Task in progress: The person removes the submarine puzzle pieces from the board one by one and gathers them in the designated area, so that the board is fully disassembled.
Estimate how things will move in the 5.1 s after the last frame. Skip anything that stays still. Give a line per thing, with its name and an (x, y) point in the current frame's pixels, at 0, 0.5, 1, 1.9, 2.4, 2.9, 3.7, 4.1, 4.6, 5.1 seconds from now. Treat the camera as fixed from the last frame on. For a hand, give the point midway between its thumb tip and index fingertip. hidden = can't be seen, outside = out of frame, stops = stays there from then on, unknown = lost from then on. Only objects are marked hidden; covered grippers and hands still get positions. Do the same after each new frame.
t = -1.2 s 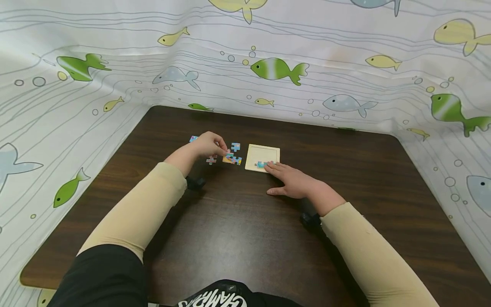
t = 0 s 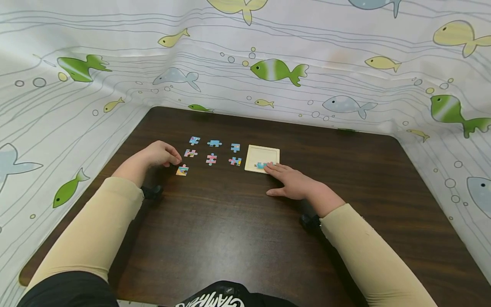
teal edge puzzle piece: (261, 166) (261, 166) (261, 166) (264, 167) (263, 165) (244, 160) (206, 172) stops
left hand: (175, 162) (216, 155) (254, 164) (257, 166) (255, 164) (235, 156) (198, 167) (198, 170) (219, 161) (262, 162)

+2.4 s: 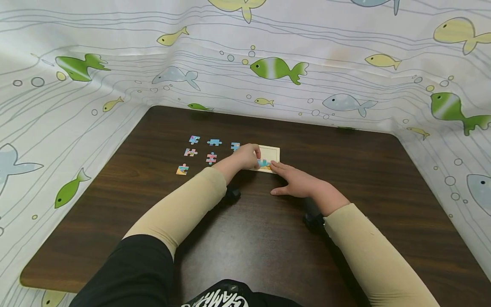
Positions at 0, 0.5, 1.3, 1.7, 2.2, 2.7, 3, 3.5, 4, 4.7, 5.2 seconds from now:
teal edge puzzle piece: (263, 164) (244, 159) (206, 171) stops
yellow and blue corner puzzle piece: hidden (270, 165) (270, 165) (270, 165) (270, 165) (271, 165) (272, 166) (274, 166) (273, 166) (268, 166) (235, 171)
left hand: (255, 163) (236, 155) (198, 166) (198, 169) (220, 160) (262, 161) (269, 165) (269, 166) (269, 164) (264, 159) (232, 164)

